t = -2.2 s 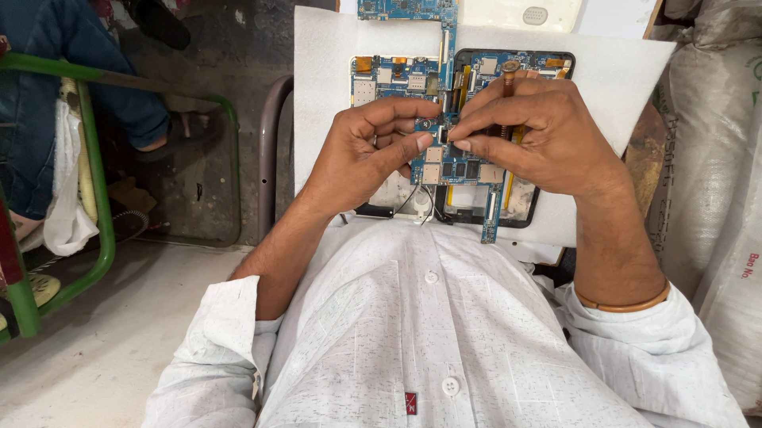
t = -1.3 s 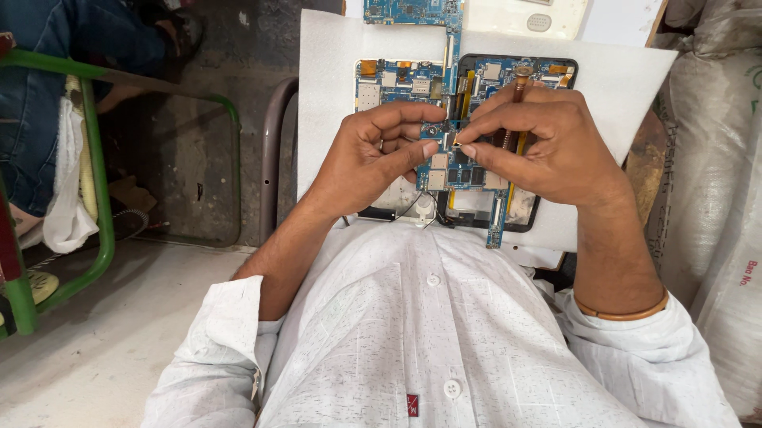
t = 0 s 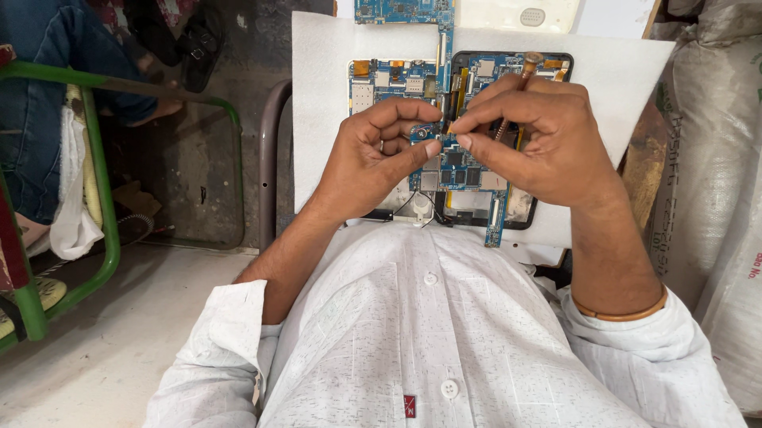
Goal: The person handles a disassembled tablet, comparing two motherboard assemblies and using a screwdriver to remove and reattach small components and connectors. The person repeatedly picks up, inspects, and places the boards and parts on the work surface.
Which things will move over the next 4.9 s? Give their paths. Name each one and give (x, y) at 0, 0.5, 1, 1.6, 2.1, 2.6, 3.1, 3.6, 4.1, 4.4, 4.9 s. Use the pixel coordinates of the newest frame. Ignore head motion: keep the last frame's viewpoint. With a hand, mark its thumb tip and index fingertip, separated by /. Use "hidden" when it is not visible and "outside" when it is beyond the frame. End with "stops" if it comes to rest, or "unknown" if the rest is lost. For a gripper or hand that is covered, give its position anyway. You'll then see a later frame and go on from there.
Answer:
blue L-shaped motherboard with black wire: (462, 164) (465, 166) (464, 168) (463, 168) (462, 168) (461, 168) (463, 168) (465, 167) (465, 168) (465, 170) (471, 181)
copper precision screwdriver: (508, 118) (505, 136) (508, 129) (507, 130) (505, 129) (501, 130) (495, 128) (498, 126) (499, 133) (501, 138) (509, 153)
small camera module with orange flex cable: (452, 136) (453, 148) (454, 149) (453, 150) (451, 147) (449, 146) (449, 144) (452, 143) (453, 144) (455, 146) (464, 158)
left hand: (433, 147)/(434, 115) (432, 157)/(439, 118) (437, 166)/(442, 119) (438, 166)/(441, 118) (437, 165)/(441, 119) (437, 166)/(441, 120) (437, 165)/(442, 118) (437, 162)/(442, 116) (437, 166)/(443, 118) (440, 168)/(446, 120) (450, 179)/(457, 132)
right hand: (466, 142)/(463, 126) (470, 159)/(463, 145) (476, 161)/(467, 143) (473, 162)/(466, 146) (473, 160)/(465, 144) (459, 151)/(461, 142) (460, 146)/(462, 136) (461, 144)/(466, 130) (459, 143)/(465, 134) (461, 142)/(470, 137) (471, 155)/(477, 148)

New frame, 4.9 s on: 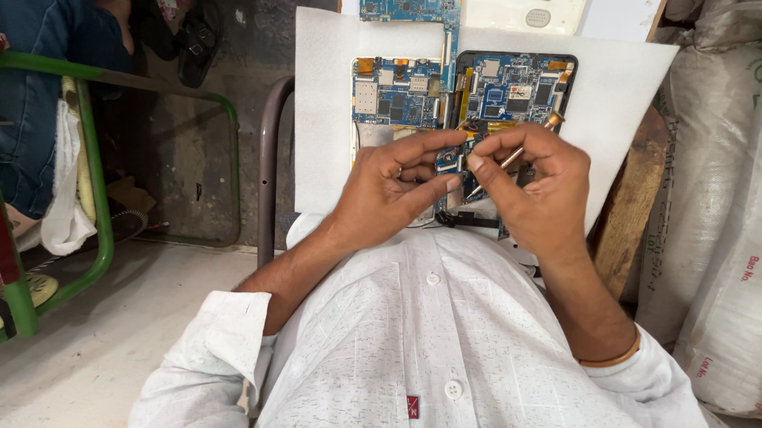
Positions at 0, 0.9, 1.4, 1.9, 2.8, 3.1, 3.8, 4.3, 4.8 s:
copper precision screwdriver: (513, 157) (513, 159) (568, 145) (547, 146) (535, 165) (537, 167) (541, 164) stops
left hand: (452, 182)/(461, 134) (445, 169)/(454, 126) (444, 168)/(454, 126) (449, 173)/(458, 130) stops
right hand: (474, 158)/(481, 151) (482, 171)/(484, 138) (509, 159)/(546, 107) (473, 166)/(515, 89) (478, 176)/(482, 142) (479, 175)/(482, 144) (482, 176)/(483, 154) stops

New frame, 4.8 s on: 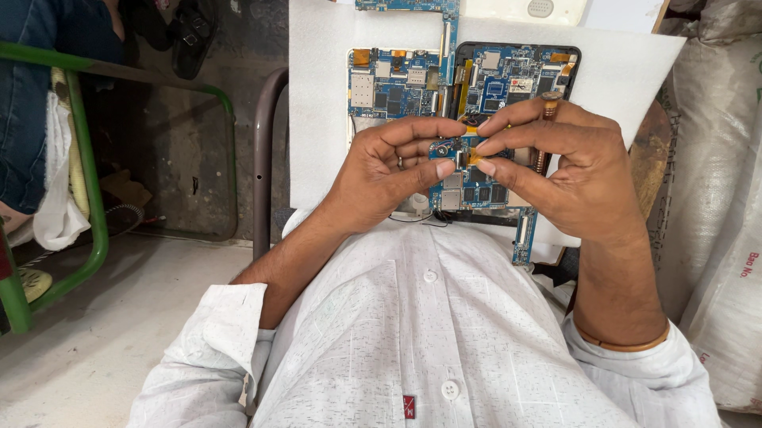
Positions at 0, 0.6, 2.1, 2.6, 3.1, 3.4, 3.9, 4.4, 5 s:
blue L-shaped motherboard with black wire: (481, 178) (481, 178) (481, 179) (480, 179) (481, 176) (480, 174) (473, 161) (480, 147) (480, 147)
copper precision screwdriver: (543, 153) (539, 151) (539, 155) (540, 157) (541, 157) (529, 157) (525, 138) (514, 159) (508, 179)
small camera module with orange flex cable: (474, 157) (470, 157) (473, 157) (474, 157) (472, 150) (472, 143) (481, 131) (467, 159) (475, 183)
left hand: (447, 170)/(456, 129) (446, 169)/(456, 129) (446, 166)/(459, 128) (445, 165)/(458, 126) (446, 164)/(457, 124) (447, 162)/(458, 123) (448, 157)/(451, 117) (458, 170)/(459, 158) (464, 187)/(458, 192)
right hand: (485, 167)/(486, 145) (481, 168)/(484, 145) (479, 169)/(485, 148) (476, 172)/(483, 147) (478, 160)/(484, 136) (473, 159)/(478, 127) (488, 140)/(496, 124) (478, 168)/(482, 149) (485, 192)/(488, 169)

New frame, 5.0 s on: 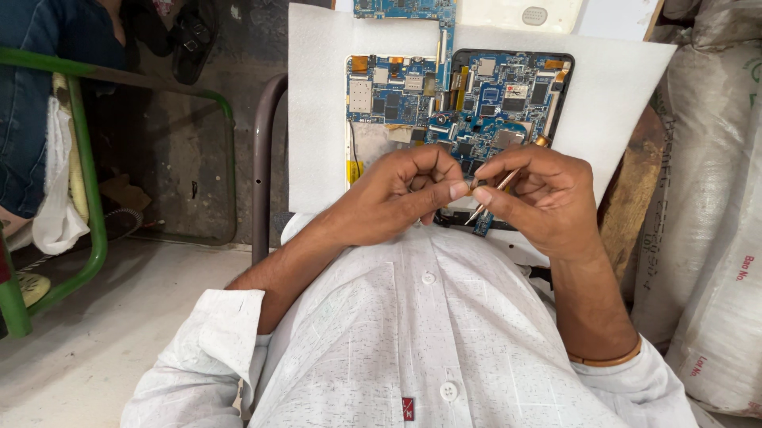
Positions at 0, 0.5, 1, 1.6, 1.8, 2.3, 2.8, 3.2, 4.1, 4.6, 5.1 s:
blue L-shaped motherboard with black wire: (479, 151) (479, 151) (479, 151) (474, 165) (474, 168) (474, 169) (470, 164) (478, 168) stops
copper precision screwdriver: (505, 182) (508, 182) (540, 156) (530, 160) (527, 162) (521, 161) (517, 159) (525, 154) (518, 152) stops
small camera module with orange flex cable: (473, 185) (473, 184) (498, 158) (484, 161) (478, 160) (472, 158) stops
left hand: (462, 189)/(456, 194) (459, 186)/(453, 200) (434, 150)/(424, 106) (445, 167)/(437, 133) (449, 170)/(445, 136) (445, 170)/(452, 134) (438, 165)/(442, 132) (446, 171)/(448, 135) stops
right hand: (482, 194)/(485, 172) (483, 191)/(488, 172) (507, 160)/(520, 143) (494, 165)/(507, 148) (487, 167)/(500, 150) (478, 165)/(490, 150) (478, 164)/(490, 149) (482, 163)/(492, 148) (481, 159)/(495, 148) (476, 161)/(491, 156) (476, 155)/(493, 154)

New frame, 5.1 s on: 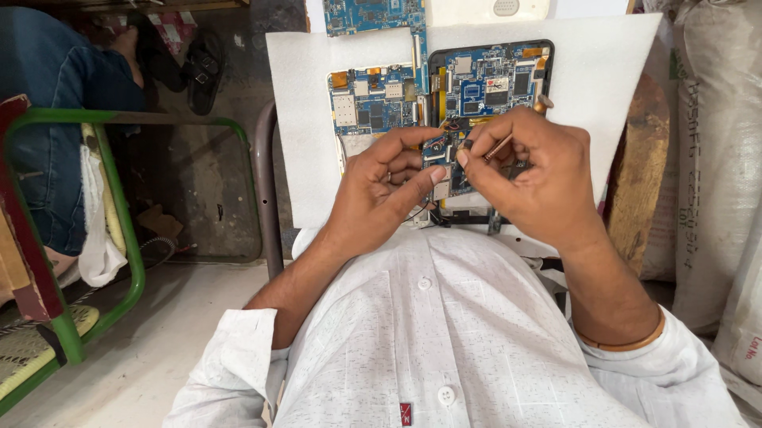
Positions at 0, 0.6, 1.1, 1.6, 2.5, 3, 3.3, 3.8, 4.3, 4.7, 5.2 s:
copper precision screwdriver: (500, 145) (493, 124) (490, 130) (493, 134) (492, 139) (499, 134) (512, 131) (510, 142) (493, 155) (494, 161) (491, 163)
small camera module with orange flex cable: (456, 151) (450, 143) (449, 145) (453, 148) (450, 150) (452, 145) (467, 132) (466, 148) (454, 158) (449, 163) (457, 170)
left hand: (439, 174)/(439, 135) (431, 164)/(433, 130) (436, 168)/(436, 135) (435, 169)/(437, 133) (436, 171)/(436, 136) (435, 167)/(436, 135) (429, 160)/(434, 126) (432, 162)/(444, 147) (437, 170)/(443, 163) (438, 171)/(442, 168) (440, 179)/(440, 173)
right hand: (461, 154)/(477, 150) (459, 139)/(473, 132) (457, 142)/(473, 131) (460, 142)/(478, 132) (458, 149)/(475, 138) (459, 141)/(481, 134) (469, 136)/(483, 129) (472, 160)/(472, 129) (461, 169)/(458, 141) (459, 170)/(460, 152) (467, 178)/(467, 155)

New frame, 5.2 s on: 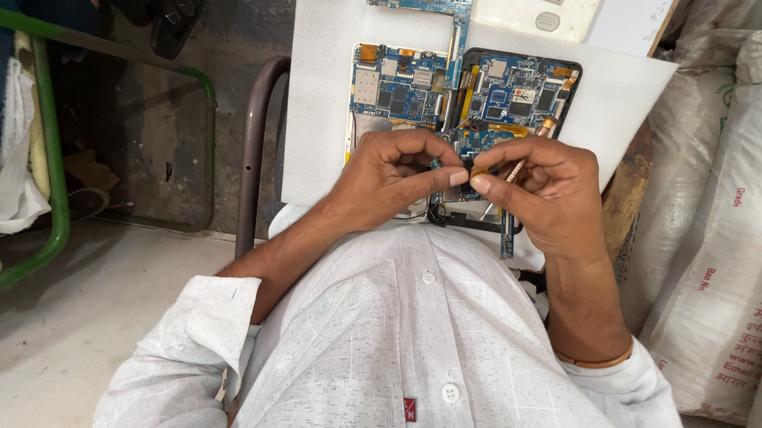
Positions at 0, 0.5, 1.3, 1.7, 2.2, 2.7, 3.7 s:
blue L-shaped motherboard with black wire: (479, 164) (466, 167) (386, 111) (370, 101) (290, 45) (438, 147) (438, 147)
copper precision screwdriver: (517, 170) (529, 160) (514, 164) (456, 175) (389, 189) (389, 189) hidden
small camera module with orange flex cable: (475, 171) (476, 160) (486, 169) (466, 175) (489, 168) (551, 162) (471, 129)
left hand: (458, 178)/(457, 172) (446, 172)/(445, 113) (358, 119)/(349, 69) (332, 110)/(328, 66) (252, 59)/(244, 24) (410, 142)/(421, 96) (415, 149)/(434, 125)
right hand: (482, 182)/(487, 159) (485, 167)/(487, 150) (489, 179)/(487, 135) (457, 187)/(461, 169) (478, 175)/(482, 157) (535, 167)/(533, 132) (521, 137)/(489, 57)

